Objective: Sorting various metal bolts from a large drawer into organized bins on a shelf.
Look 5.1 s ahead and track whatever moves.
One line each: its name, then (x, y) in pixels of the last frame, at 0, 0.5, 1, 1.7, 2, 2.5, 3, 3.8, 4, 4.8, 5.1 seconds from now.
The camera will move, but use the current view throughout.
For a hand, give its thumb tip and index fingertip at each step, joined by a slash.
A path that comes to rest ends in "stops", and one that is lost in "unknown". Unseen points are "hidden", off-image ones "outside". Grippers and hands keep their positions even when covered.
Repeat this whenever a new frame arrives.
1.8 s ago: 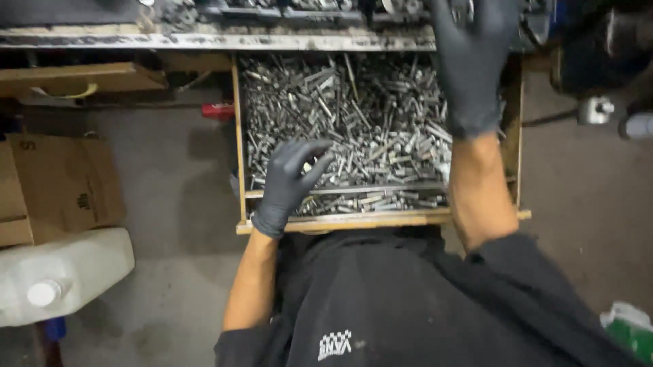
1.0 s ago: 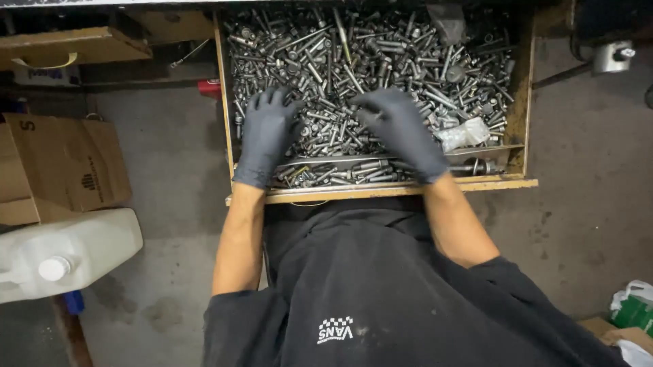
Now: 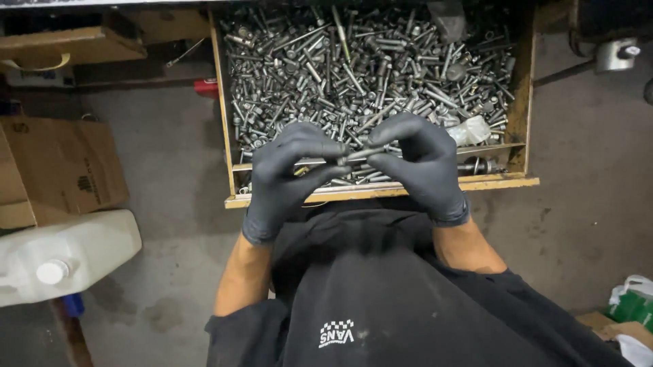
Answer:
dark steel bolt: (366, 153) (372, 165) (372, 160) (383, 129) (364, 126) (378, 167) (388, 128) (416, 151) (414, 163) (430, 68) (435, 40)
short steel bolt: (343, 161) (358, 170) hidden hidden hidden hidden hidden hidden hidden hidden hidden
slim silver bolt: hidden hidden hidden (332, 100) (352, 134) hidden hidden hidden hidden hidden hidden
steel bolt with washer: hidden hidden hidden hidden hidden hidden (352, 83) (393, 144) (396, 157) hidden hidden
left hand: (353, 167)/(344, 147) (354, 172)/(350, 149) (308, 123)/(309, 109) (318, 109)/(319, 104) (346, 139)/(345, 128) (341, 90)/(341, 77) (356, 89)/(355, 80) (397, 153)/(396, 134) (401, 163)/(403, 144) (327, 101)/(331, 95) (327, 110)/(316, 89)
right hand: (368, 158)/(377, 136) (370, 169)/(374, 155) (369, 167)/(369, 159) (377, 146)/(376, 130) (359, 144)/(359, 119) (376, 174)/(374, 165) (390, 143)/(384, 127) (394, 154)/(407, 128) (396, 169)/(408, 144) outside (439, 48)/(436, 36)

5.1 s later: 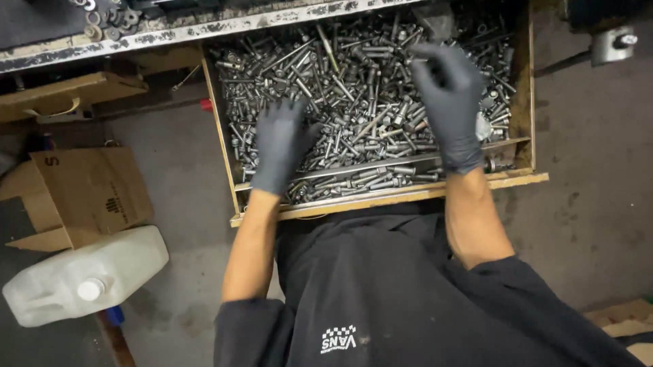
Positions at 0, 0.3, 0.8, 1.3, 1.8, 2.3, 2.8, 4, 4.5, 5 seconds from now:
dark steel bolt: (414, 51) (394, 87) (364, 160) (368, 165) (376, 164) (373, 153) (372, 145) (375, 149) (373, 108) (371, 70)
left hand: (320, 123)/(308, 103) (315, 109)/(311, 104) (339, 170)/(332, 152) (359, 168)/(351, 158) (307, 151)/(305, 135) (323, 144)/(315, 132) (334, 112)/(331, 106) (364, 151)/(368, 143) (301, 106)/(297, 73) (322, 108)/(311, 104)
right hand: (419, 58)/(414, 47) (390, 99)/(386, 87) (358, 167)/(357, 150) (360, 165)/(354, 156) (376, 175)/(377, 170) (373, 162)/(372, 157) (376, 156)/(369, 146) (365, 157)/(375, 136) outside (382, 74)/(375, 70)

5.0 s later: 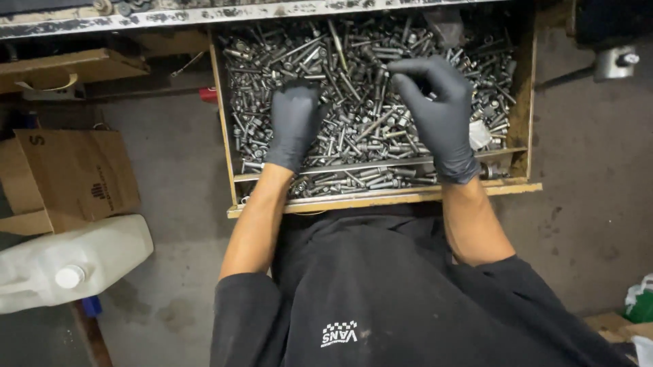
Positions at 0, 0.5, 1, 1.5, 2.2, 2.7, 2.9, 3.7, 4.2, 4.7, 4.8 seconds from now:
dark steel bolt: (387, 68) (367, 133) (394, 169) (409, 175) (403, 173) (400, 174) (411, 160) hidden hidden hidden hidden
silver flange bolt: hidden (345, 133) (366, 163) (385, 177) (380, 174) (381, 175) (394, 155) (474, 102) (483, 120) (527, 168) (533, 180)
black bolt with washer: hidden hidden hidden hidden hidden hidden hidden hidden hidden (482, 165) (484, 187)
left hand: (328, 106)/(317, 100) (353, 140)/(348, 119) (373, 170)/(375, 151) (378, 183)/(380, 162) (374, 177)/(367, 160) (377, 177)/(370, 160) (390, 151)/(385, 135) outside outside (478, 172)/(474, 143) (474, 200)/(467, 168)
right hand: (397, 73)/(391, 68) (359, 148)/(363, 124) (370, 178)/(378, 153) (388, 184)/(392, 161) (385, 188)/(392, 163) (380, 189)/(393, 163) (390, 170)/(408, 148) (464, 114)/(492, 102) (471, 130)/(502, 122) (514, 184)/(558, 165) (516, 199)/(562, 179)

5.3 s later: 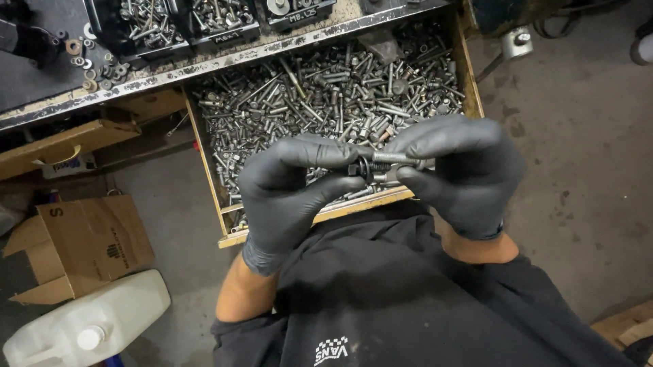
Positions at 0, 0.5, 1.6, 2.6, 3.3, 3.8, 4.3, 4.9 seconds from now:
silver flange bolt: (396, 159) (396, 163) (369, 182) (368, 203) (366, 197) (343, 160) (334, 114) hidden
black bolt with washer: (364, 169) (366, 171) (345, 188) (346, 208) (343, 199) (319, 170) (317, 115) hidden
left hand: (363, 186)/(338, 161) (365, 184)/(346, 165) (347, 200)/(334, 188) (346, 217)/(344, 210) (341, 208)/(339, 199) (323, 177)/(307, 166) (325, 117)/(307, 106) (288, 86)/(287, 79)
right hand: (397, 174)/(424, 152) (396, 174)/(421, 154) (373, 194)/(384, 169) (370, 210)/(370, 188) (371, 199)/(369, 178) (342, 172)/(343, 154) (336, 118)/(336, 101) outside

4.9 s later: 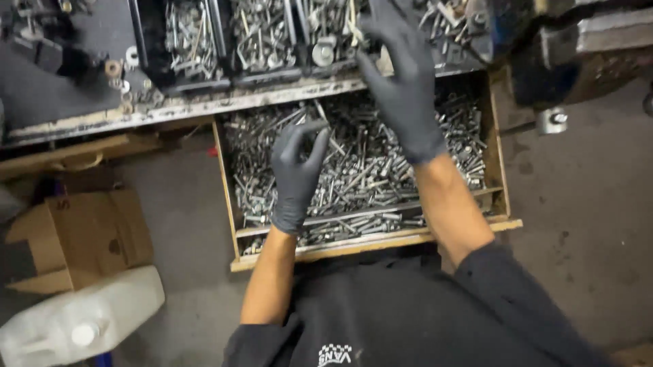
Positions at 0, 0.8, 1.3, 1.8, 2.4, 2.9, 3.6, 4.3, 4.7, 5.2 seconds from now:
short silver bolt: hidden hidden (300, 172) (322, 222) (331, 186) hidden hidden hidden hidden hidden
stubby silver bolt: hidden hidden hidden hidden hidden hidden (321, 192) (339, 204) hidden hidden
left hand: (323, 132)/(323, 125) (292, 189)/(282, 177) (302, 175)/(300, 167) (326, 228)/(313, 205) (303, 191)/(310, 180) (280, 174)/(276, 162) (328, 199)/(315, 183) (335, 221)/(322, 201) (272, 192)/(266, 181) (278, 158)/(285, 158)
right hand: (357, 54)/(362, 26) (352, 194)/(346, 179) (345, 200)/(338, 182) (324, 231)/(322, 214) (337, 190)/(335, 174) (367, 97)/(363, 87) (327, 201)/(324, 181) (341, 202)/(344, 192) (371, 51)/(368, 46) (375, 126)/(366, 120)

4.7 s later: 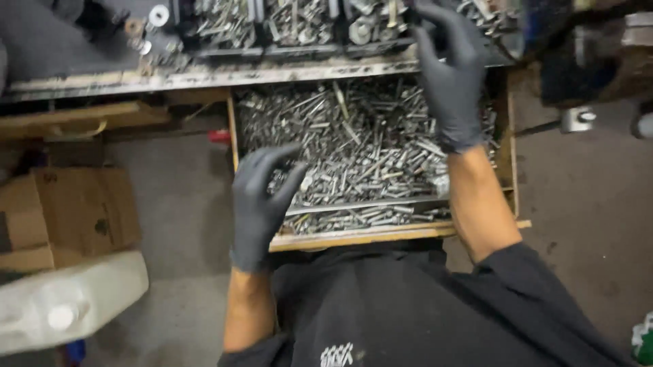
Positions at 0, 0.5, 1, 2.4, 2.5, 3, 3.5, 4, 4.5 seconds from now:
small silver bolt: hidden hidden hidden (356, 111) (388, 96) hidden hidden hidden hidden
left hand: (305, 163)/(301, 151) (296, 139)/(303, 139) (312, 142)/(303, 142) (353, 73)/(343, 70) (373, 15)/outside (342, 103)/(337, 74) (300, 173)/(296, 122) (307, 151)/(295, 138) (300, 89)/(286, 64)
right hand: (425, 26)/(423, 20) (412, 108)/(403, 101) (373, 138)/(365, 130) (353, 123)/(358, 116) (388, 102)/(394, 98) (408, 7)/outside (368, 131)/(361, 126) (365, 127)/(364, 112) (380, 61)/(377, 51)

